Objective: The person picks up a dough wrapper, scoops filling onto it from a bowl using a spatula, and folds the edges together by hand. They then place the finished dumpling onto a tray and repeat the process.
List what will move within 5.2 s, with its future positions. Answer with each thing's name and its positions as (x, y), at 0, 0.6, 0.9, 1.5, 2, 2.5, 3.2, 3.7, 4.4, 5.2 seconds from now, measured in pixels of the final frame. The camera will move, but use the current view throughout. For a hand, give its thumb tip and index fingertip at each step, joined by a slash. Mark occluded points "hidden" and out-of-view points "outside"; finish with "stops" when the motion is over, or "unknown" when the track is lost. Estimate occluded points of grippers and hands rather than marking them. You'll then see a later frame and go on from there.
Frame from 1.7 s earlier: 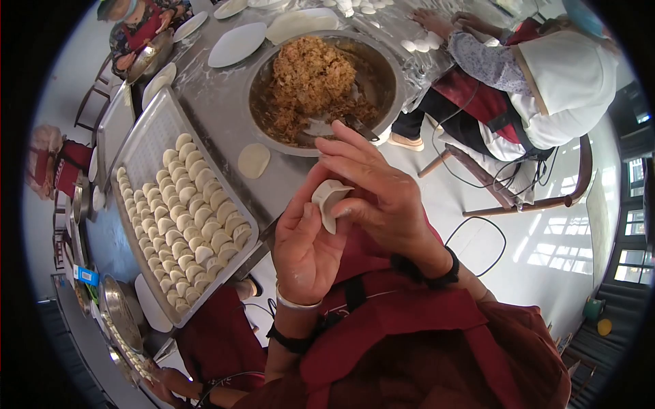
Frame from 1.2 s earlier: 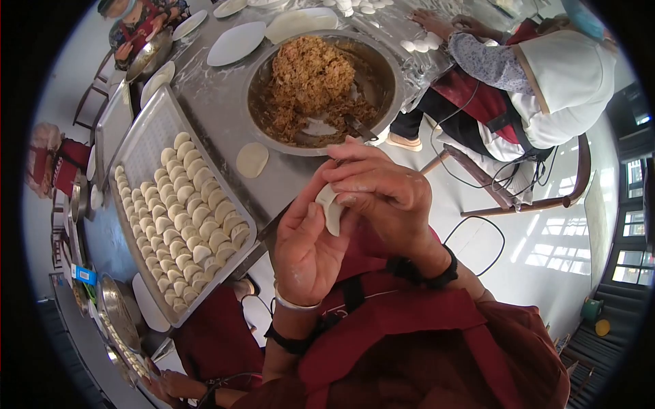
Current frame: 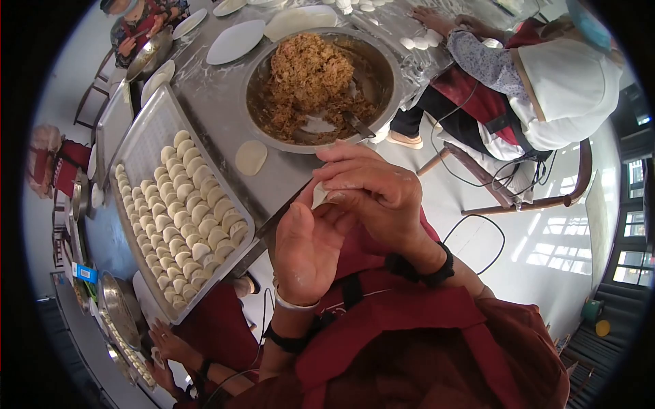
folded crescent dumpling: (321, 196) (328, 207) (332, 212) (335, 220) (320, 212) (319, 207) (325, 182) (331, 176) (327, 168) (336, 157)
left hand: (287, 201)/(329, 168) (289, 202)/(331, 178) (289, 203)/(336, 185) (294, 201)/(341, 191) (285, 200)/(328, 176) (290, 194)/(326, 172) (269, 183)/(321, 148) (276, 175)/(330, 145) (294, 151)/(330, 137) (289, 148)/(333, 127)
right hand: (331, 198)/(329, 186) (328, 206)/(328, 194) (328, 207)/(325, 195) (329, 214)/(323, 204) (328, 216)/(317, 193) (319, 211)/(311, 184) (331, 198)/(329, 151) (340, 176)/(342, 160) (326, 165)/(320, 150) (330, 170)/(326, 128)

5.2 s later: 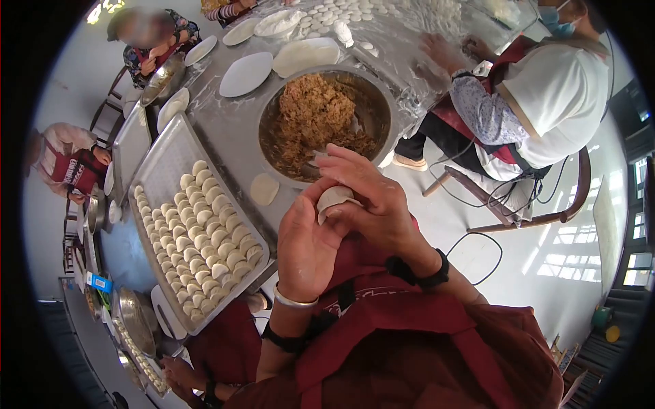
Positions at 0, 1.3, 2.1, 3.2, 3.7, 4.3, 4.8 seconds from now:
folded crescent dumpling: (334, 201) (170, 165) (196, 159) (188, 178) (189, 177) hidden hidden
left hand: (296, 197)/(331, 175) (169, 164)/(169, 156) (196, 159)/(196, 152) (187, 182)/(187, 172) (188, 181)/(189, 173) (195, 166)/(196, 161) (194, 165)/(192, 163)
right hand: (329, 211)/(325, 178) (422, 206)/(419, 205) (414, 214)/(411, 212) (408, 218)/(404, 216) stops

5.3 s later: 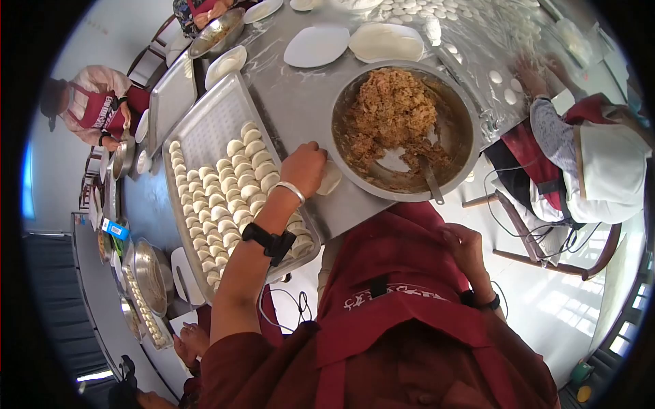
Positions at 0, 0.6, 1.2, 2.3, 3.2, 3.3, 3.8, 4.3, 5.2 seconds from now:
round dough wrapper: (327, 178) (331, 178) (382, 235) (391, 269) (381, 240) (380, 240) (374, 238) (358, 237) (363, 237)
flat metal spatula: (432, 182) (432, 182) (432, 182) (432, 182) (426, 173) (429, 166) (405, 163) (380, 175) (428, 155)
left hand: (320, 168)/(322, 161) (321, 171)/(325, 165) (371, 234)/(366, 226) (399, 256)/(395, 238) (376, 239)/(382, 227) (374, 240)/(381, 227) (368, 237)/(376, 224) (347, 233)/(358, 223) (351, 235)/(362, 224)
right hand: (447, 234)/(444, 228) (426, 241)/(419, 234) (390, 253)/(382, 234) (406, 260)/(401, 247) (437, 177)/(437, 167) (444, 164)/(443, 156) (422, 161)/(422, 158) (385, 200)/(383, 194) (436, 154)/(437, 149)

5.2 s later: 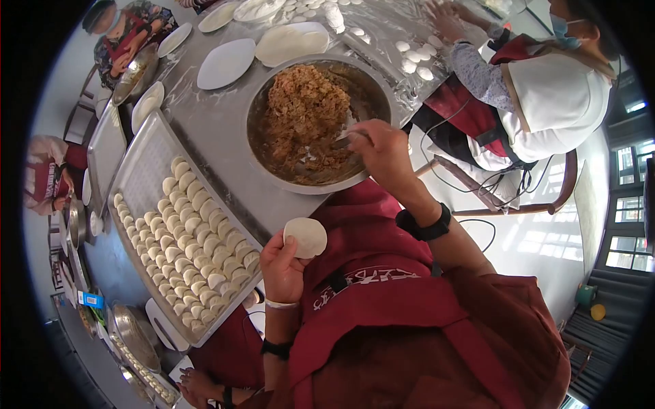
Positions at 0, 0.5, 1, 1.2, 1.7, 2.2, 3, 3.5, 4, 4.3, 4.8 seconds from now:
round dough wrapper: (305, 237) (306, 238) (301, 242) (302, 242) (300, 242) (296, 240) (260, 186) (257, 173) (274, 185) (274, 191) (270, 194)
flat metal spatula: (346, 140) (325, 147) (322, 146) (343, 133) (325, 140) (318, 142) (315, 128) (283, 176) (322, 161) (325, 162) (328, 166)
left hand: (291, 239)/(300, 225) (291, 237)/(300, 225) (286, 241)/(296, 228) (288, 243)/(296, 229) (287, 241)/(294, 229) (282, 241)/(290, 228) (237, 192)/(250, 172) (233, 184)/(247, 162) (243, 192)/(264, 171) (243, 198)/(263, 177) (237, 205)/(256, 178)
right hand: (351, 136)/(352, 131) (333, 150)/(331, 143) (339, 131)/(338, 132) (359, 115)/(355, 118) (332, 127)/(332, 130) (329, 126)/(327, 131) (357, 108)/(347, 114) (323, 197)/(307, 190) (359, 135)/(344, 138) (362, 134)/(347, 137) (367, 139)/(353, 141)

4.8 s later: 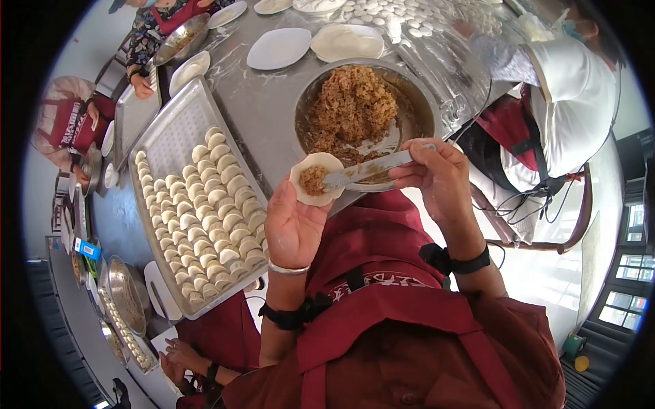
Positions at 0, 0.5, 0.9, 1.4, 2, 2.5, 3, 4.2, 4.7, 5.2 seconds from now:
round dough wrapper: (317, 179) (331, 185) (338, 187) (331, 183) (331, 185) (332, 186) (330, 190) (329, 185) stops
flat metal spatula: (375, 166) (378, 169) (386, 161) (416, 134) (382, 161) (376, 172) (409, 149) (397, 144) (382, 144) (394, 173)
left hand: (282, 183)/(306, 161) (301, 184)/(325, 163) (306, 182)/(334, 167) (295, 181)/(319, 165) (293, 182)/(323, 164) (294, 183)/(324, 167) (289, 184)/(320, 171) (307, 187)/(322, 170) unknown
right hand: (419, 147)/(405, 146) (417, 150)/(404, 150) (420, 152)/(407, 151) (443, 136)/(437, 132) (421, 152)/(408, 151) (409, 155)/(397, 154) (435, 142)/(424, 142) (405, 165)/(398, 152) (386, 168)/(379, 156) (378, 199)/(377, 170)

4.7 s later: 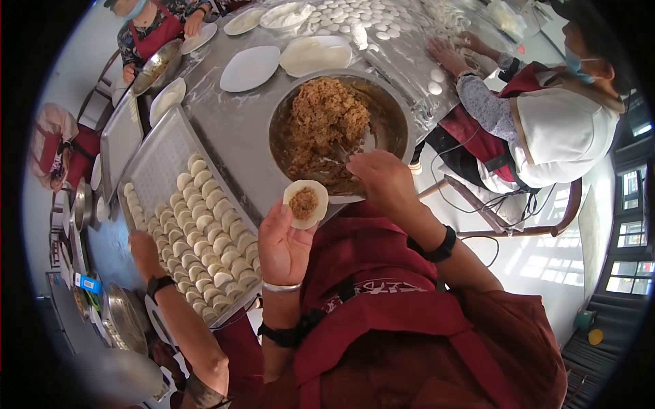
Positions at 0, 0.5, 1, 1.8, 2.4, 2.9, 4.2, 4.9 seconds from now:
round dough wrapper: (307, 201) (309, 200) (318, 203) (307, 182) (314, 188) (318, 200) (319, 210) (326, 198)
flat metal spatula: (346, 157) (357, 186) stops
right hand: (361, 177)/(352, 166) (355, 209)/(350, 181) (329, 205)/(328, 195) (328, 187)/(329, 166) (331, 188)/(331, 174) (327, 198)/(326, 185) (333, 202)/(328, 189) (335, 193)/(333, 183)

